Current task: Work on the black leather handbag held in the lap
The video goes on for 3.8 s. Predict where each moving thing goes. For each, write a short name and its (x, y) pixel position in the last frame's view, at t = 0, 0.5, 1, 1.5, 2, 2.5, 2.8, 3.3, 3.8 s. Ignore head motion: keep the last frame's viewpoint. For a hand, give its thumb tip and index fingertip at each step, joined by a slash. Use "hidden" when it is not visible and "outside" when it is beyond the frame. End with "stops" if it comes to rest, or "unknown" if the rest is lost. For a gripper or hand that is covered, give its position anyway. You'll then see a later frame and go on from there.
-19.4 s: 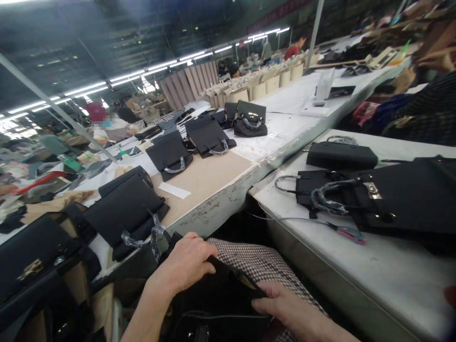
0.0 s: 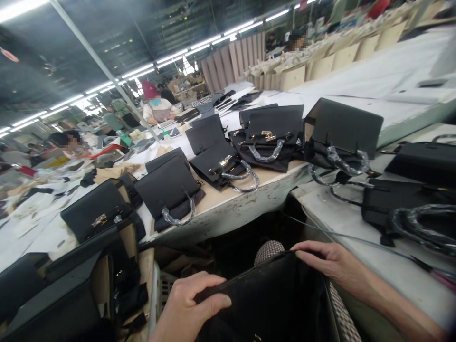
black leather handbag: (260, 304) (264, 302) (275, 299) (279, 296) (276, 293) (282, 299) (275, 300) (253, 306) (259, 309)
left hand: (226, 294)/(228, 291) (221, 279)/(221, 292) (244, 269)/(238, 283) (263, 269)/(267, 263) (268, 268)/(269, 271) (282, 261)/(276, 269) (260, 264)/(248, 277) (212, 282)/(204, 304) (213, 287)/(195, 314)
right hand: (295, 252)/(289, 255) (297, 254)/(290, 257) (300, 258)/(294, 263) (295, 258)/(289, 265) (296, 258)/(291, 266) (299, 260)/(292, 267) (299, 264)/(293, 271) (290, 260)/(286, 267) (293, 261)/(287, 263)

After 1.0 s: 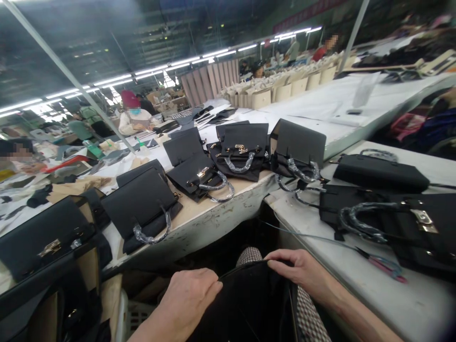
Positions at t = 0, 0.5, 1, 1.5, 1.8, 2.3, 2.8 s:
black leather handbag: (246, 306) (250, 302) (247, 299) (252, 305) (245, 307) (225, 318) (230, 320)
left hand: (217, 280)/(211, 296) (236, 277)/(240, 270) (240, 275)/(241, 278) (252, 266)/(248, 275) (232, 272)/(220, 288) (183, 300)/(174, 326) (184, 305)/(163, 340)
right hand: (267, 261)/(264, 266) (263, 262)/(258, 270) (264, 262)/(260, 270) (266, 263)/(261, 271) (266, 267)/(261, 275) (258, 265)/(256, 272) (261, 265)/(257, 267)

